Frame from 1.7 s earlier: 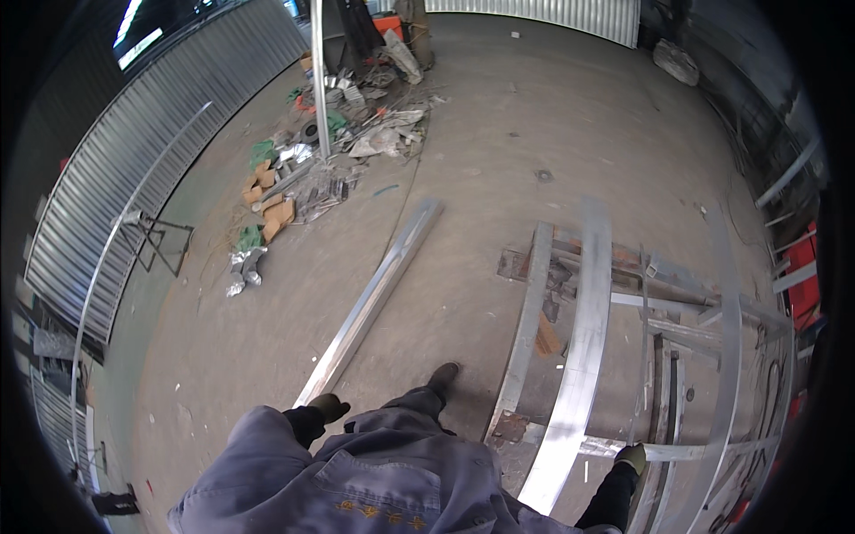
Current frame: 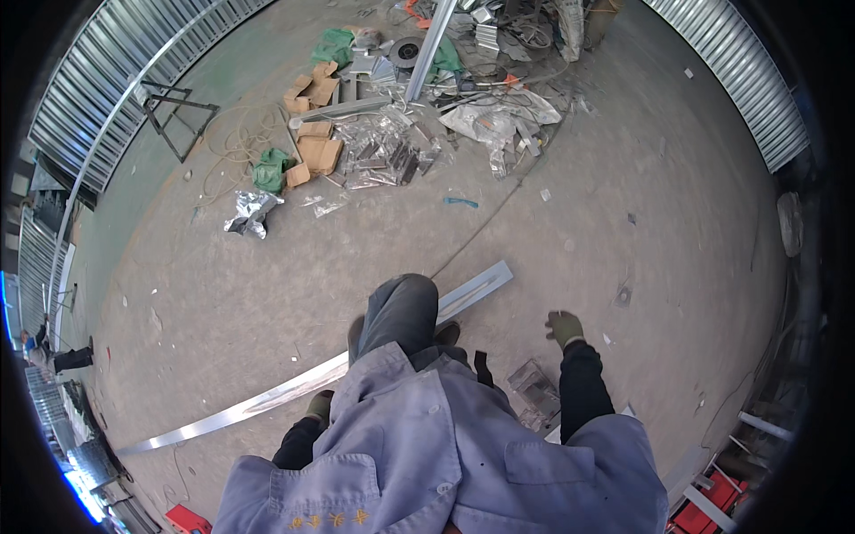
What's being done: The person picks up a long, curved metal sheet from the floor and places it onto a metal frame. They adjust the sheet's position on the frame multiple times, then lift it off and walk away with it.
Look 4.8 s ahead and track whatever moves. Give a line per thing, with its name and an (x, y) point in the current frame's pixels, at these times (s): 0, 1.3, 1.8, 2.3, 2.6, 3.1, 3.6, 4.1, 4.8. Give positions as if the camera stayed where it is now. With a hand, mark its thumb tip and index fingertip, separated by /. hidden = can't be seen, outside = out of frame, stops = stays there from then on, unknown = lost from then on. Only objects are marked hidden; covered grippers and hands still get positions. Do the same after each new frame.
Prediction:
narrow silver metal tube: (433, 40) (433, 40) outside outside outside outside (265, 134) (238, 321) (280, 453)
left hand: (350, 391)/(348, 390) (388, 236)/(388, 249) (431, 161)/(437, 174) (480, 175)/(486, 190) (509, 194)/(514, 208) (482, 223)/(482, 234) (404, 323)/(419, 336) (462, 427)/(455, 410) (484, 452)/(480, 442)
right hand: (559, 321)/(559, 320) (482, 5)/(490, 11) outside outside outside outside (204, 9)/(205, 21) (110, 282)/(116, 298) (190, 472)/(196, 475)

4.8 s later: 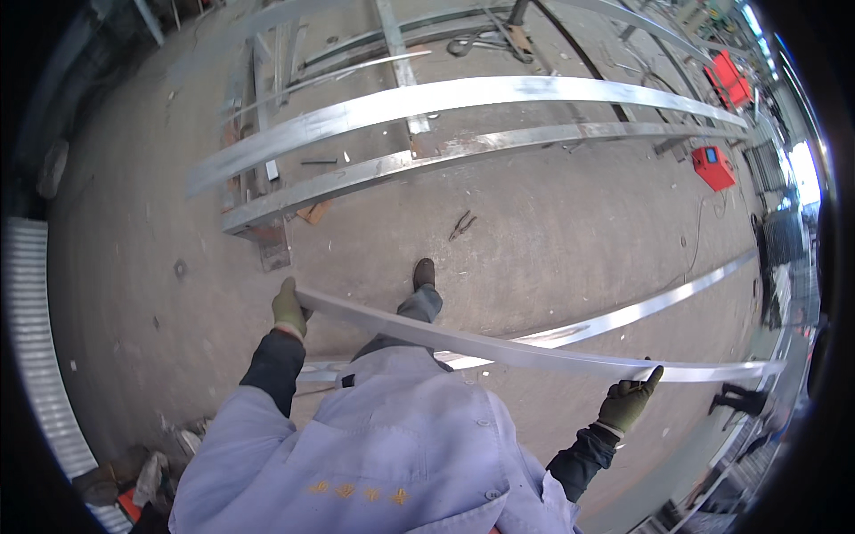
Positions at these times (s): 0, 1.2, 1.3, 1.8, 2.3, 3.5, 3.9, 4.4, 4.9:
narrow silver metal tube: (521, 355) (551, 108) (547, 106) (544, 99) (503, 106) (474, 115) (474, 119) (514, 100) (506, 108)
left hand: (286, 277)/(294, 282) (315, 165)/(318, 182) (327, 156)/(329, 173) (350, 136)/(349, 157) (369, 140)/(365, 156) (382, 126)/(380, 151) (380, 138)/(377, 156) (366, 133)/(369, 153) (358, 145)/(359, 170)
right hand: (652, 374)/(652, 359) (558, 113)/(562, 130) (557, 114)/(562, 130) (558, 104)/(562, 123) (563, 116)/(566, 127) (556, 114)/(559, 128) (556, 117)/(556, 127) (541, 110)/(541, 129) (542, 110)/(546, 128)

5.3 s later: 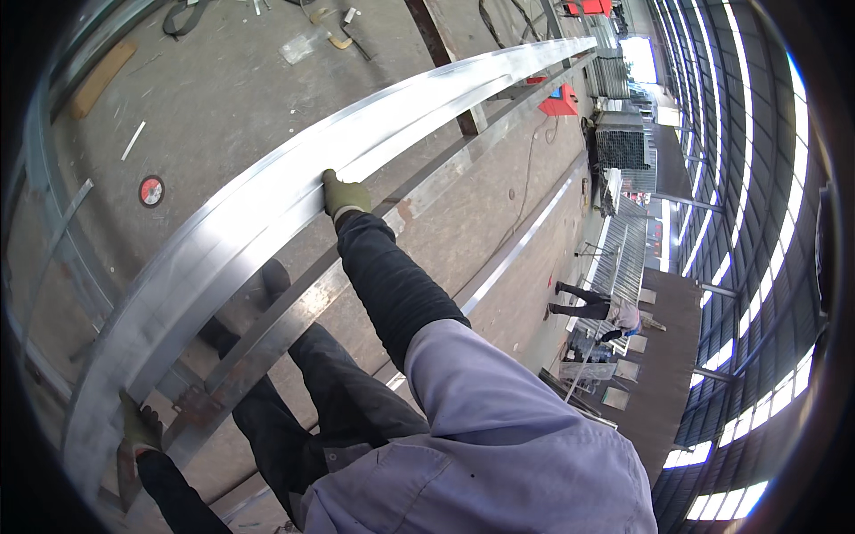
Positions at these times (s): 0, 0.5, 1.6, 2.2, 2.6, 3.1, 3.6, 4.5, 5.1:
narrow silver metal tube: (270, 236) (272, 234) (277, 236) (248, 264) (239, 269) (235, 271) (282, 216) (372, 155) (376, 158)
left hand: (122, 393)/(140, 392) (120, 389)/(117, 403) (130, 388)/(111, 416) (135, 394)/(114, 417) (137, 388)/(117, 414) (137, 384)/(116, 409) (193, 328)/(170, 322) (249, 271)/(236, 253) (261, 264)/(248, 248)
right hand: (330, 169)/(341, 195) (330, 170)/(343, 193) (343, 164)/(347, 195) (352, 150)/(352, 166) (363, 144)/(362, 152) (361, 145)/(361, 152) (310, 179)/(320, 193) (430, 121)/(424, 141) (431, 108)/(435, 129)

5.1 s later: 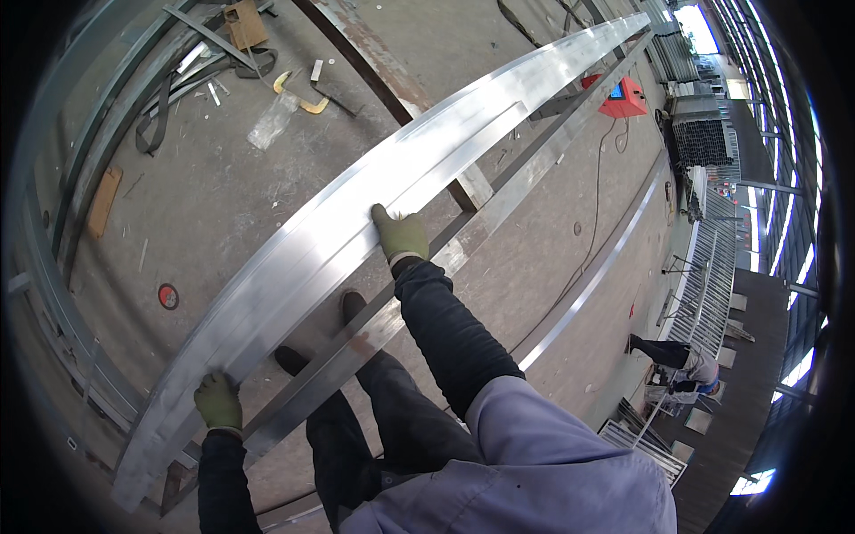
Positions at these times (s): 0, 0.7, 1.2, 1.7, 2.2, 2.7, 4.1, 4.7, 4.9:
narrow silver metal tube: (321, 284) (320, 281) (318, 282) (316, 292) (266, 345) (225, 386) (195, 422) stops
left hand: (234, 390)/(219, 380) (233, 391)/(218, 380) (233, 390)/(218, 381) (240, 379)/(232, 373) (215, 404)/(191, 422) (220, 398)/(201, 408) (200, 404)/(194, 403) (210, 396)/(201, 398) (211, 397)/(202, 400)
right hand: (377, 208)/(403, 223) (377, 209)/(403, 226) (374, 209)/(401, 226) (396, 204)/(413, 206) (426, 198)/(432, 205) (159, 405)/(170, 402) (154, 442)/(156, 434) (163, 437)/(165, 433) (162, 437)/(163, 431)

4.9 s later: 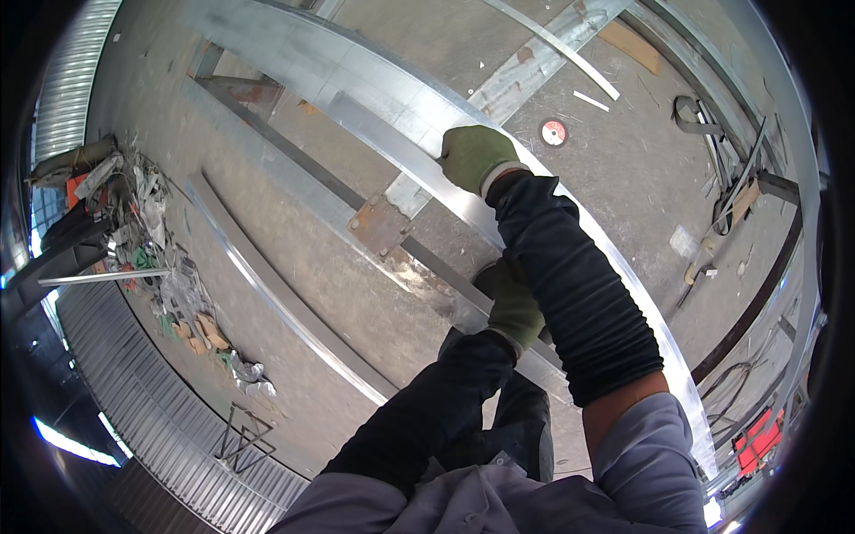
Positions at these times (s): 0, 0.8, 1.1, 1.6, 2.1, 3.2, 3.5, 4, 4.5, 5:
small pencil: (440, 160) (433, 156) (441, 158) (448, 136) (444, 149) (441, 149) (442, 149) (441, 148) (441, 151) (434, 156)
left hand: (559, 284)/(529, 246) (524, 282)/(535, 259) (544, 297)/(535, 268) (539, 301)/(531, 262) (542, 295)/(528, 259) (539, 303)/(532, 264) stops

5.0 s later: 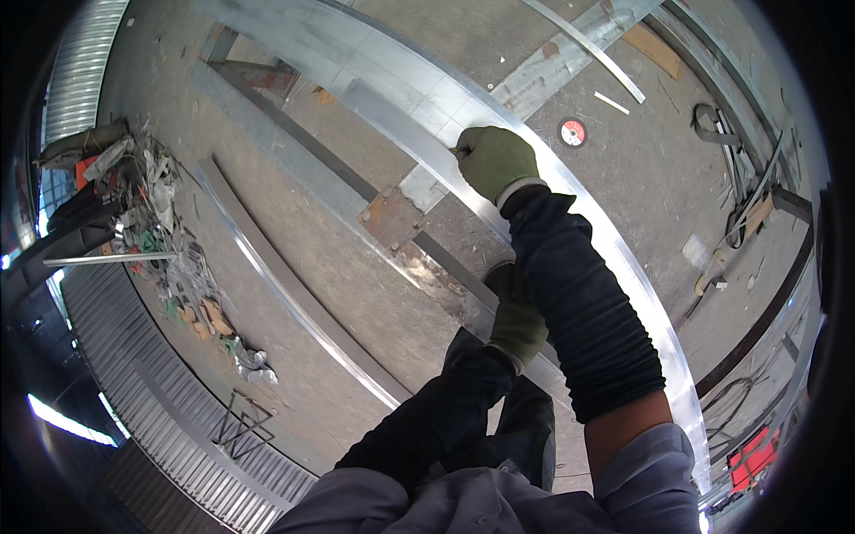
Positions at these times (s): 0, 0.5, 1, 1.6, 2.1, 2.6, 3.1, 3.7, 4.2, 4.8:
narrow silver metal tube: (500, 224) (501, 223) (524, 236) (572, 296) (581, 309) (585, 312) (584, 312) (575, 302) (594, 322) (624, 362)
left hand: (556, 305)/(549, 268) (563, 311)/(558, 289) (548, 296)/(543, 258) (536, 286)/(533, 250) (555, 290)/(531, 248) (561, 281)/(519, 250) (557, 279)/(517, 252) (550, 269)/(512, 239) (543, 257)/(500, 225) (606, 323)/(592, 311)
right hand: (464, 151)/(467, 153) (467, 153)/(470, 153) (512, 183)/(511, 182) (581, 259)/(577, 255) (606, 292)/(605, 287) (623, 318)/(624, 313) (624, 327)/(620, 324) (616, 325)/(611, 323) (657, 382)/(654, 378) (669, 402)/(667, 399)

